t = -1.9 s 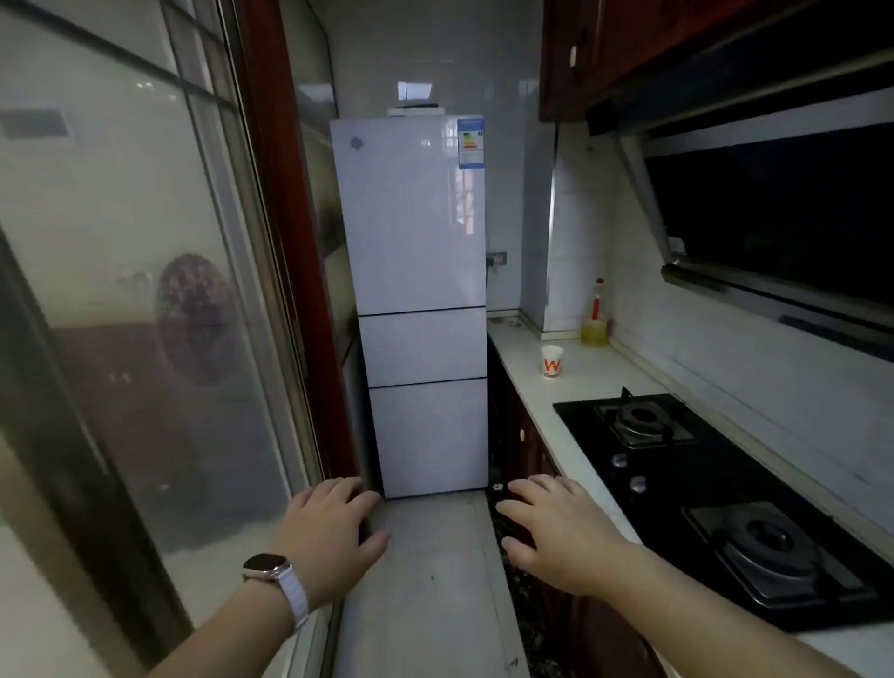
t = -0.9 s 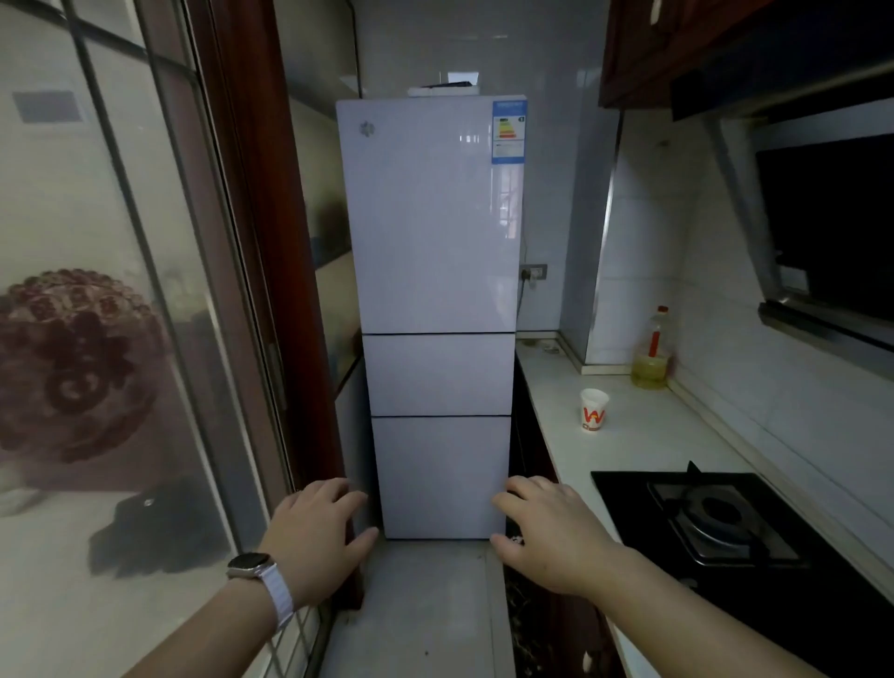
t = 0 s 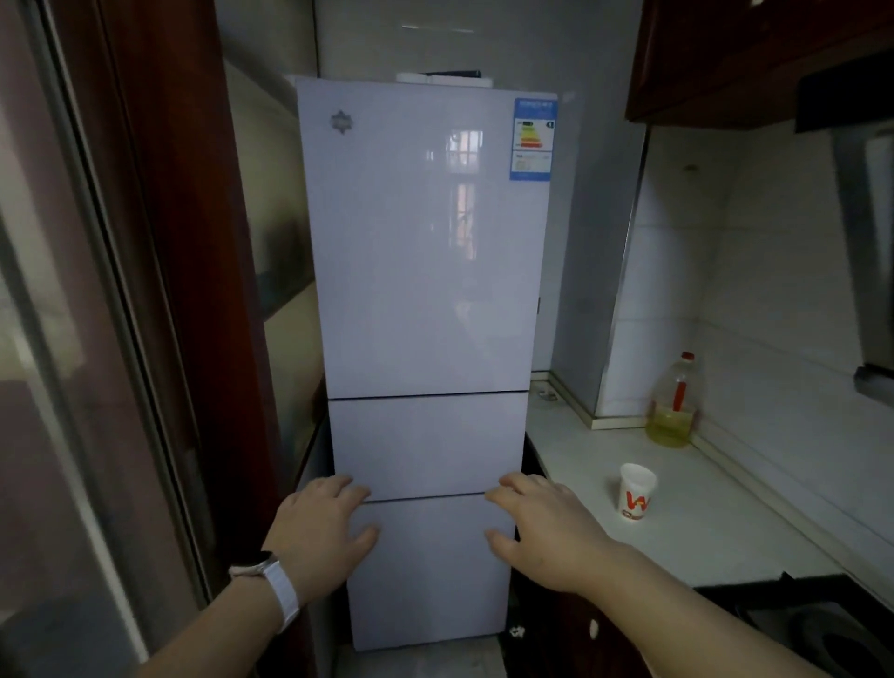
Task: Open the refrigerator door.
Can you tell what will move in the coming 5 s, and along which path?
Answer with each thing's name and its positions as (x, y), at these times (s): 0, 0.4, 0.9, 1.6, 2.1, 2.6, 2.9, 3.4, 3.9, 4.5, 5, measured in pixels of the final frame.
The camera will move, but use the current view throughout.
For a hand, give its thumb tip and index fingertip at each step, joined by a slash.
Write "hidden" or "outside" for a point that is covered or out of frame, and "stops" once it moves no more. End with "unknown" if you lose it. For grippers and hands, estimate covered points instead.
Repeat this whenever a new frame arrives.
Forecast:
white upper refrigerator door: (429, 243) (429, 243) (429, 243) (429, 243) (436, 228) (435, 233) (435, 234) (442, 242) (451, 253) (509, 288) (580, 272)
left hand: (378, 523)/(369, 483) (412, 408)/(394, 392) (401, 347)/(380, 343) (354, 280)/(324, 275) (353, 278)/(316, 274) (352, 282)/(316, 279) (354, 285)/(316, 288) (322, 287)/(341, 303) (362, 298)/(382, 308) (462, 328)/(470, 318) (612, 354)/(596, 332)
right hand: (484, 524)/(481, 484) (473, 417)/(469, 394) (445, 352)/(438, 334) (388, 315)/(380, 287) (393, 318)/(385, 286) (398, 324)/(386, 290) (405, 332)/(393, 296) (401, 330)/(403, 287) (381, 356)/(424, 300) (485, 391)/(517, 339) (613, 402)/(662, 357)

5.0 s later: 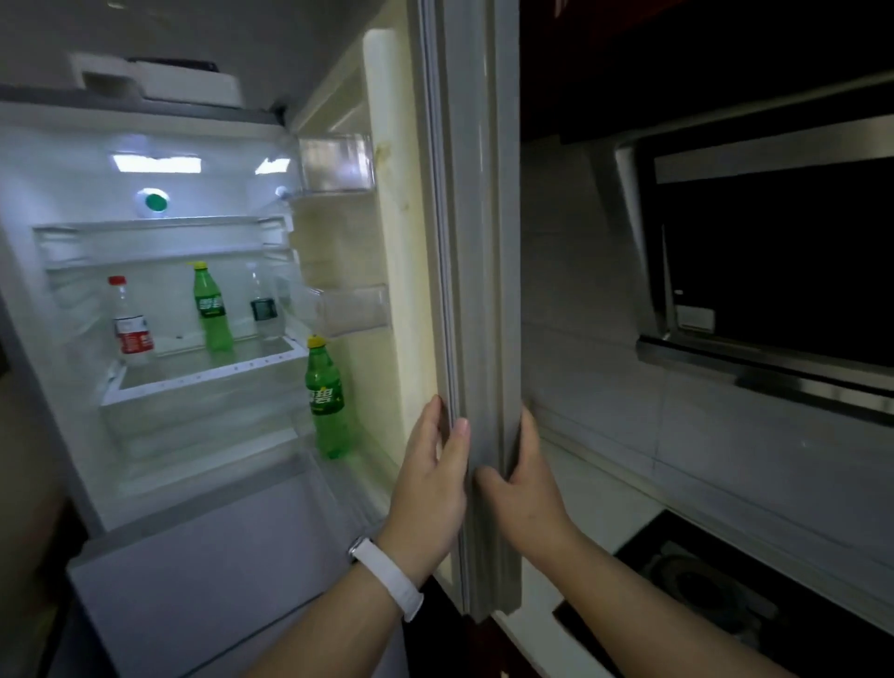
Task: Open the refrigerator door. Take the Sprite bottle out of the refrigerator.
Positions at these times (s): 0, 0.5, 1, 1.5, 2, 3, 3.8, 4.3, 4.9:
white upper refrigerator door: (398, 308) (434, 287) (439, 292) (440, 302) stops
green Sprite bottle: (327, 400) (327, 400) (327, 400) (327, 400) (327, 400) (363, 392) (338, 377) (325, 372) (360, 401)
yellow bottle cap: (316, 341) (316, 341) (316, 341) (316, 341) (316, 341) (351, 337) (319, 327) (306, 311) (340, 328)
left hand: (462, 419)/(436, 388) (571, 380)/(523, 356) (604, 371)/(553, 343) (493, 412)/(475, 390) (301, 481)/(291, 459) (359, 386)/(348, 371) (344, 375)/(327, 355) (323, 373)/(312, 350) (365, 400)/(352, 375)
right hand: (476, 471)/(510, 397) (530, 416)/(585, 376) (552, 398)/(590, 362) (517, 425)/(508, 398) (358, 448)/(358, 429) (357, 403)/(354, 408) (357, 388)/(351, 398) (340, 391)/(324, 400) (367, 424)/(356, 438)

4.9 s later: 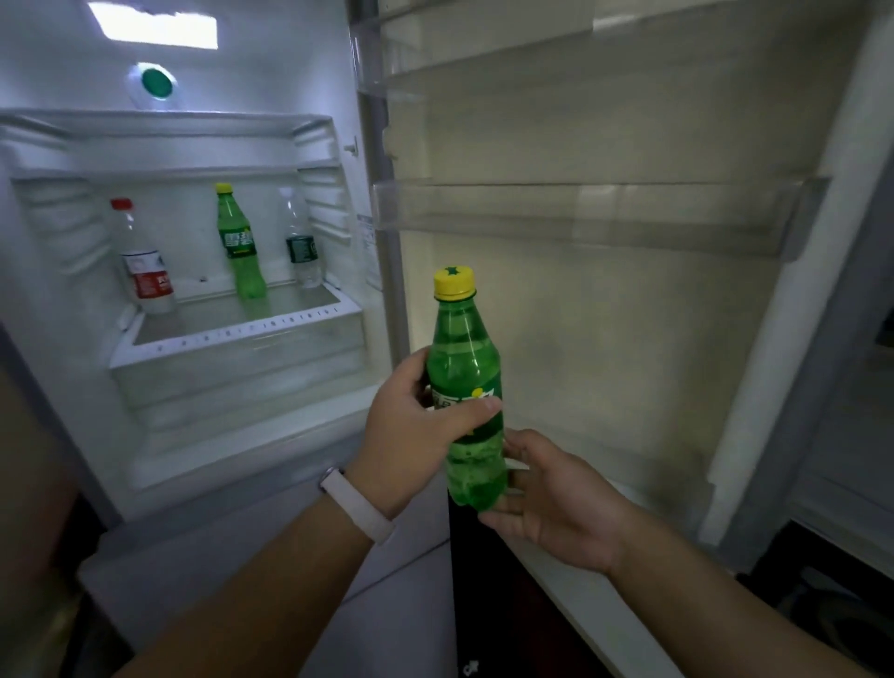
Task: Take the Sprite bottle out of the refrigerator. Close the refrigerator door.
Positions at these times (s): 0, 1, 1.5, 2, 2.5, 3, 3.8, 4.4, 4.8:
white upper refrigerator door: (601, 252) (601, 252) (601, 252) (598, 242) (595, 274) (477, 305) (257, 315) (226, 276) (226, 282)
green Sprite bottle: (467, 393) (854, 488) (864, 484) (840, 527) outside outside outside outside outside
yellow bottle cap: (454, 282) outside outside outside outside outside outside outside outside
left hand: (496, 405)/(475, 361) outside outside outside/(888, 474) outside/(809, 611) outside outside outside (20, 556)/outside
right hand: (496, 441)/(467, 453) outside/(828, 565) (875, 456)/outside (813, 479)/(878, 387) (814, 616)/(847, 490) outside/(665, 576) outside/(95, 630) (102, 585)/(47, 515) (161, 495)/(97, 456)

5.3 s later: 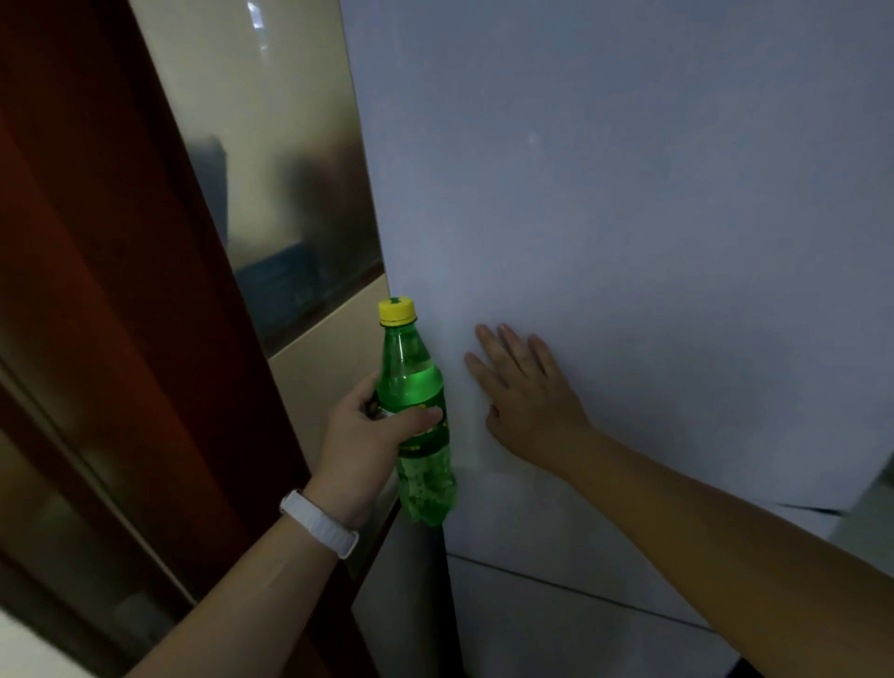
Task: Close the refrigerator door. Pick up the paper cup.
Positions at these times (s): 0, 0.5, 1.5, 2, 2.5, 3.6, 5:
white upper refrigerator door: (622, 252) (648, 228) stops
green Sprite bottle: (415, 415) (407, 420) (381, 563) outside outside outside outside
yellow bottle cap: (397, 310) (387, 307) (376, 372) (646, 556) outside outside outside
left hand: (443, 419)/(424, 375) (428, 424)/(415, 383) (414, 589)/(413, 496) outside outside outside outside
right hand: (504, 410)/(481, 354) (514, 420)/(501, 365) (441, 599)/(408, 610) outside outside outside outside

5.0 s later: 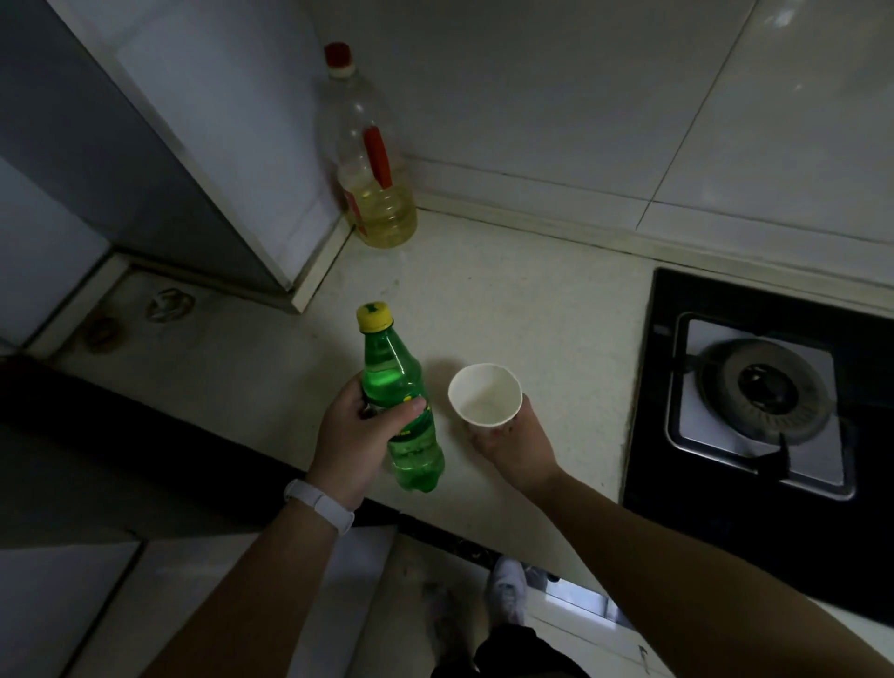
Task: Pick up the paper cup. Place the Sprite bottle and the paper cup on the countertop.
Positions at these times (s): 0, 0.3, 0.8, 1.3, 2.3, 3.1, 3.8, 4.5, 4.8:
green Sprite bottle: (400, 404) (407, 384) (464, 401) (607, 518) hidden hidden hidden hidden hidden
white and red paper cup: (485, 400) (492, 389) (556, 427) (726, 575) hidden hidden hidden hidden hidden
yellow bottle cap: (373, 316) (379, 296) (453, 287) (659, 379) hidden hidden hidden hidden hidden
left hand: (418, 405)/(409, 383) (428, 386)/(418, 363) (490, 406)/(481, 374) (641, 538)/(643, 495) unknown
right hand: (467, 433)/(493, 393) (476, 427)/(502, 386) (533, 463)/(566, 423) (675, 608)/(721, 559) unknown

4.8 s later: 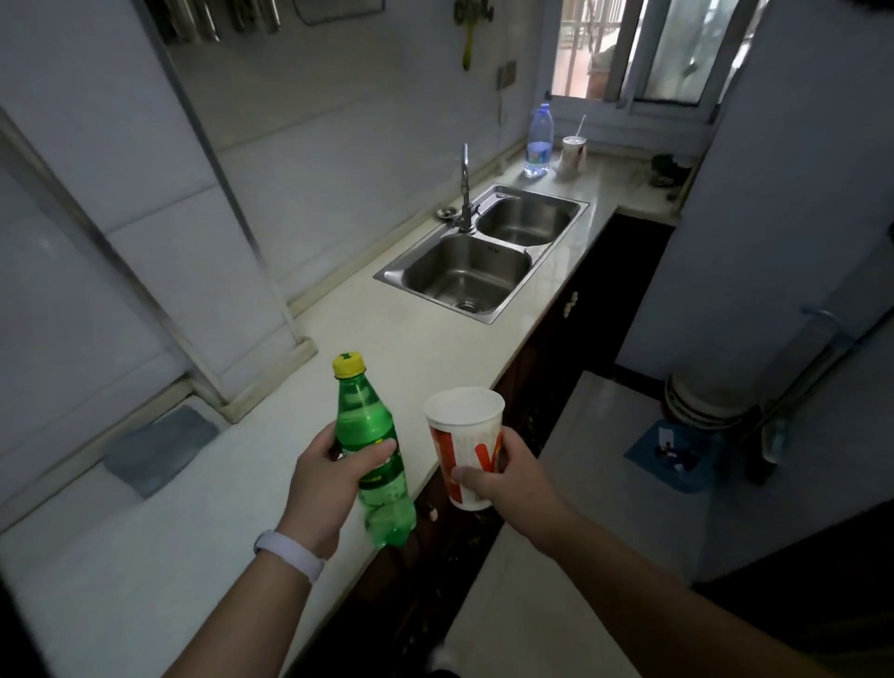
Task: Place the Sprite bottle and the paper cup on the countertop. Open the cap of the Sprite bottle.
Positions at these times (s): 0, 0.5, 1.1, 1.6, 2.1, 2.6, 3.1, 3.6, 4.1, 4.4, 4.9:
green Sprite bottle: (373, 454) (338, 377) (285, 370) (260, 382) (267, 399) (269, 400) (261, 376) (272, 372) (274, 365) (282, 366) (263, 358)
white and red paper cup: (467, 446) (409, 378) (366, 354) (342, 360) (343, 377) stops
yellow bottle cap: (349, 365) (308, 310) (247, 313) (207, 340) (210, 373) (212, 373) (208, 334) (244, 305) (243, 296) (233, 297) (233, 282)
left hand: (395, 449)/(381, 421) (351, 366)/(340, 355) (302, 355)/(287, 352) (278, 368)/(254, 369) (280, 392)/(259, 387) (282, 392)/(261, 389) (281, 361)/(252, 364) (298, 369)/(269, 346) (295, 354)/(263, 343) (297, 360)/(275, 347) (288, 343)/(255, 335)
right hand: (453, 473)/(473, 435) (406, 401)/(414, 375) (365, 376)/(371, 352) (348, 382)/(346, 360) (358, 400)/(345, 370) (374, 395)/(358, 373) (316, 302)/(306, 299) (218, 309)/(242, 304) (224, 308)/(239, 302) (225, 308)/(228, 308) (210, 295)/(231, 289)

